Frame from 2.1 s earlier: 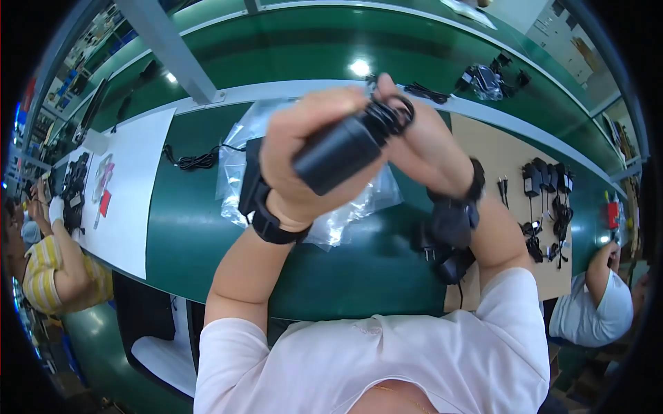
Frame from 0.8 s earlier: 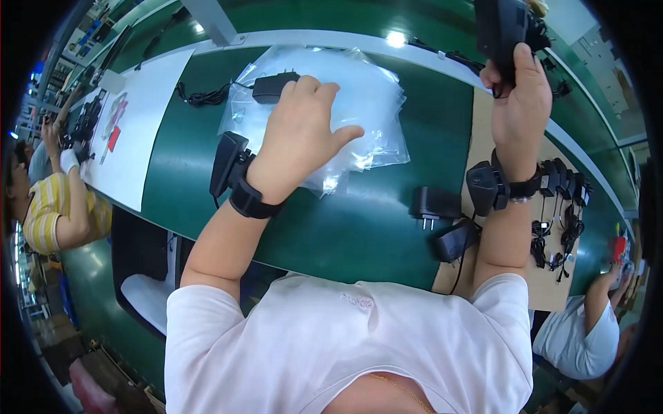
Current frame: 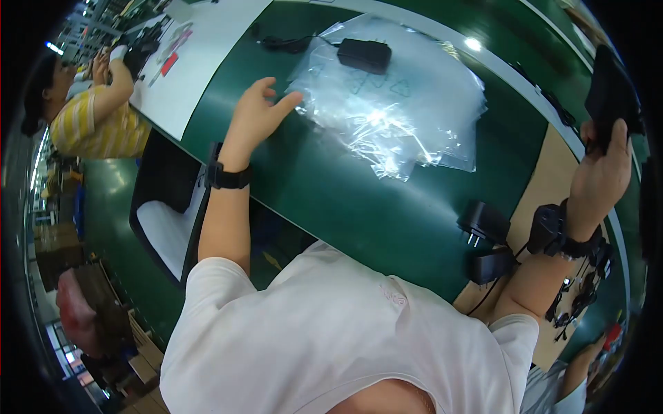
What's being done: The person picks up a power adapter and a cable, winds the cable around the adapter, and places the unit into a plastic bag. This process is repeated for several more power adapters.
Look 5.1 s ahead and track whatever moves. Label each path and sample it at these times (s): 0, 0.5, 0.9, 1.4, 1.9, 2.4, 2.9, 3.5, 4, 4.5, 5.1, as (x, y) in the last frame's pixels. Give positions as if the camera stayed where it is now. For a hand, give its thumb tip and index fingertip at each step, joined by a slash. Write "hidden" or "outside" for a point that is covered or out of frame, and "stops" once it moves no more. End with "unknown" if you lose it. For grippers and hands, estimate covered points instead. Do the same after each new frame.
black power adapter with cable: (611, 95) (606, 89) (605, 87) (605, 88) (599, 84) (600, 85) (602, 86) (626, 101) (618, 98) (526, 74) (505, 119)
clear plastic bag: hidden hidden hidden hidden hidden hidden hidden hidden (412, 39) (472, 119) (496, 84)
black power adapter with cable: (364, 55) (364, 55) (364, 55) (372, 53) (374, 56) (383, 47) (374, 57) (409, 53) stops
pile of clear plastic bags: (392, 98) (395, 96) (398, 95) (398, 95) (398, 95) (405, 94) (401, 99) (399, 97) (392, 94) stops
left hand: (305, 98)/(279, 80) (337, 81)/(317, 56) (333, 55)/(313, 22) (360, 72)/(388, 44) (358, 63)/(389, 54) (388, 72)/(407, 35) (352, 94)/(394, 60) (441, 81)/(429, 74) (419, 51)/(404, 59) (474, 131)/(434, 119) (496, 63)/(490, 71)
right hand: (619, 122)/(604, 120) (615, 119)/(602, 121) (614, 114)/(600, 119) (613, 116)/(597, 124) (609, 113)/(592, 124) (610, 113)/(596, 115) (616, 118)/(603, 118) (632, 134)/(620, 121) (628, 129)/(616, 119) (550, 92)/(513, 79) (502, 143)/(529, 117)

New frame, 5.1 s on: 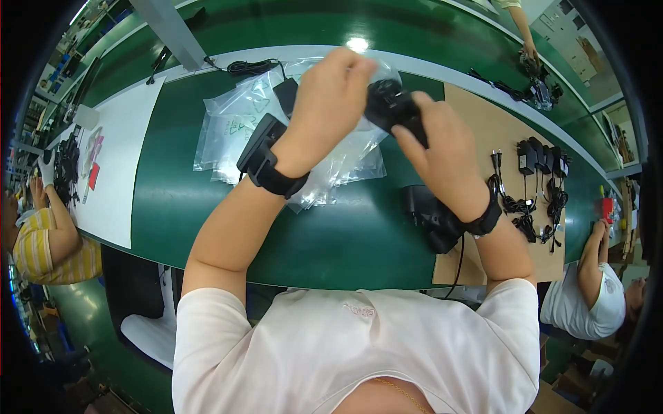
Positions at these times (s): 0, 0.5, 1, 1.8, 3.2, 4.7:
black power adapter with cable: (394, 109) (394, 104) (410, 47) (377, 47) (325, 53) (374, 77)
clear plastic bag: (375, 83) (390, 78) (390, 18) (410, 60) (365, 38) (382, 66)
left hand: (368, 65)/(365, 74) (407, 61)/(399, 71) (418, 71)/(407, 74) outside (349, 54)/(353, 39) (354, 59)/(336, 76)
right hand: (400, 130)/(414, 96) (399, 124)/(414, 107) (433, 62)/(423, 73) (400, 64)/(410, 40) (447, 29)/(457, 9) (400, 64)/(385, 52)

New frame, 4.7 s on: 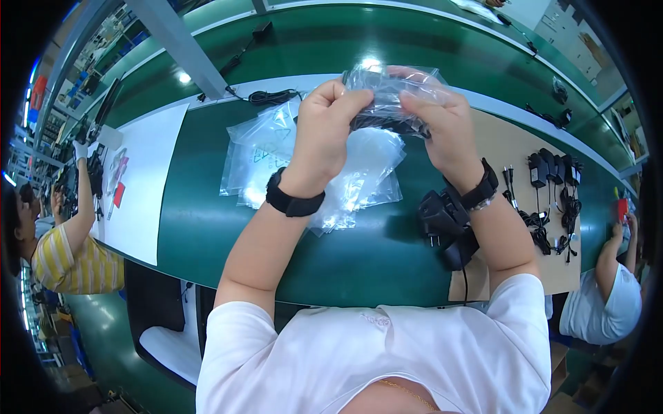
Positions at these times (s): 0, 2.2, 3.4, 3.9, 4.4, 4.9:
black power adapter with cable: (385, 107) hidden (462, 46) stops
clear plastic bag: (392, 95) hidden (462, 46) stops
black power adapter with cable: (261, 32) (281, 19) (366, 74) (355, 72) (354, 75) (373, 83)
left hand: (366, 91)/(350, 109) (48, 225)/(46, 213) (387, 70)/(359, 57) (378, 66)/(345, 52) (383, 74)/(348, 57) (413, 99)/(360, 63)
right hand: (408, 93)/(393, 82) outside (432, 78)/(411, 64) (431, 76)/(397, 71) (417, 81)/(387, 75) (414, 111)/(400, 79)

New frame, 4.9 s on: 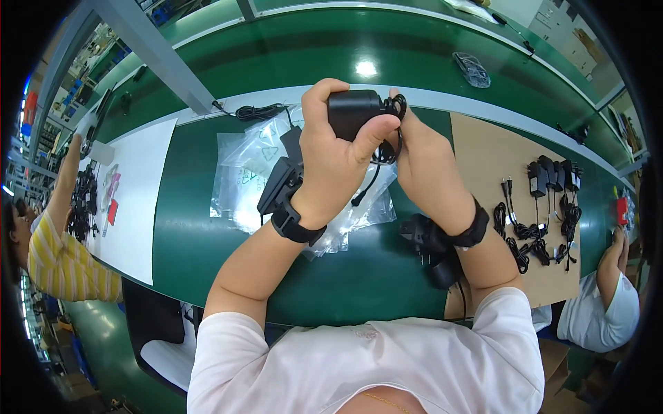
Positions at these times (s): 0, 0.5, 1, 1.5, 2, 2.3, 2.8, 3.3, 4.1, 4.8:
black power adapter with cable: (292, 142) (292, 142) (292, 142) (292, 142) (292, 142) (292, 142) (304, 151) (286, 160) (269, 172) (269, 172)
black power adapter with cable: (356, 114) (345, 111) (307, 121) (341, 117) (474, 76) (484, 76) (532, 73) (532, 69) (522, 70) (439, 113)
clear plastic bag: hidden hidden hidden hidden hidden hidden hidden hidden (336, 146) (406, 190)
pile of clear plastic bags: (300, 181) (300, 181) (300, 181) (300, 181) (300, 181) (305, 179) (320, 182) (292, 190) stops
left hand: (403, 126)/(343, 86) (396, 127)/(343, 85) (371, 134)/(297, 87) (383, 113)/(332, 91) (345, 215)/(331, 176) (337, 201)/(324, 185) (315, 170)/(310, 134) (293, 171)/(300, 145) (320, 135)/(305, 140) (410, 167)/(384, 165)
right hand: (405, 135)/(389, 101) (398, 146)/(385, 110) (376, 119)/(345, 133) (369, 153)/(364, 112) (485, 84)/(469, 86) (493, 88)/(481, 87) (541, 91)/(523, 83) (542, 88)/(528, 79) (536, 86)/(518, 80) (469, 110)/(428, 116)

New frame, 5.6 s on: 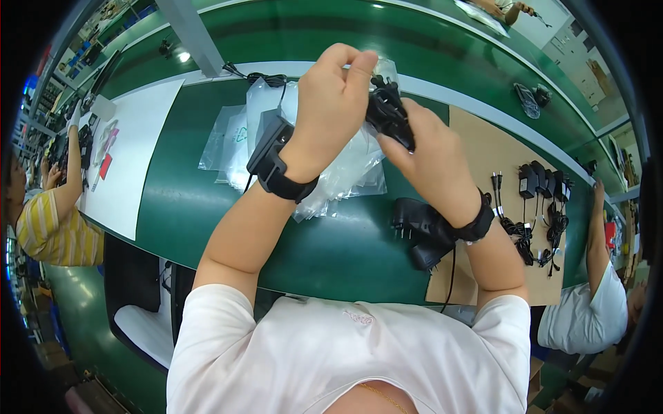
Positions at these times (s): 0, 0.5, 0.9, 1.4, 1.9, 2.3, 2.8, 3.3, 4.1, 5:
black power adapter with cable: (387, 112) (410, 54) (413, 54) (382, 61) (341, 73) (327, 71) (338, 74) (361, 93) (361, 96) (410, 41)
clear plastic bag: (375, 88) (402, 35) (405, 43) (399, 71) (365, 79) (365, 61) (373, 56) (382, 68) (359, 82) (410, 41)
left hand: (373, 58)/(366, 74) (427, 98)/(409, 99) (449, 106)/(422, 73) (373, 63)/(383, 73) (357, 77)/(362, 74) (334, 60)/(340, 52) (363, 85)/(364, 65) (357, 83)/(346, 85) (331, 72)/(319, 88) (55, 103)/(73, 58)
right hand: (389, 138)/(404, 102) (411, 76)/(409, 70) (411, 68)/(416, 51) (389, 78)/(391, 60) (364, 90)/(368, 65) (395, 76)/(407, 53) (395, 61)/(362, 63) (379, 60)/(366, 61) (386, 65)/(367, 68) (404, 49)/(407, 38)

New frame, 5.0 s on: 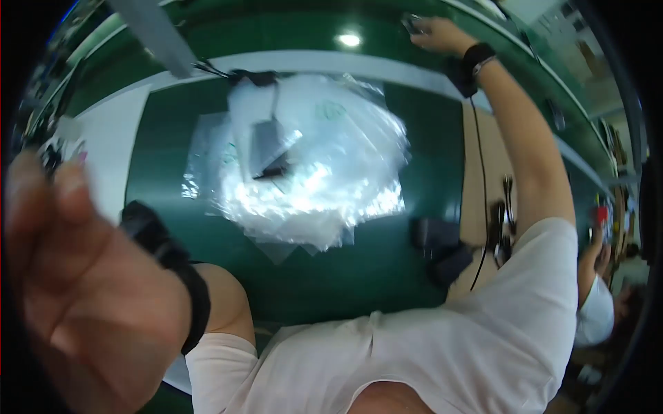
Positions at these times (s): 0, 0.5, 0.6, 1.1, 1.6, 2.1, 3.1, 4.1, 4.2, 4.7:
black power adapter with cable: (414, 25) (450, 37) (460, 41) (528, 81) stops
clear plastic bag: (414, 25) (450, 37) (460, 41) (528, 81) stops
black power adapter with cable: (435, 234) (449, 213) (495, 177) (604, 173) (586, 160) (609, 179) (521, 163) stops
black power adapter with cable: (451, 264) (451, 264) (451, 264) (500, 169) hidden hidden (453, 236) (334, 15) (295, 22) (355, 48)
right hand: (413, 36)/(414, 23) (441, 232)/(447, 181) (472, 200)/(487, 143) (625, 165)/(614, 129) (578, 147)/(582, 135) (620, 160)/(613, 156) (541, 148)/(540, 131) (409, 187)/(396, 128) (450, 139)/(441, 95) (517, 147)/(476, 124)

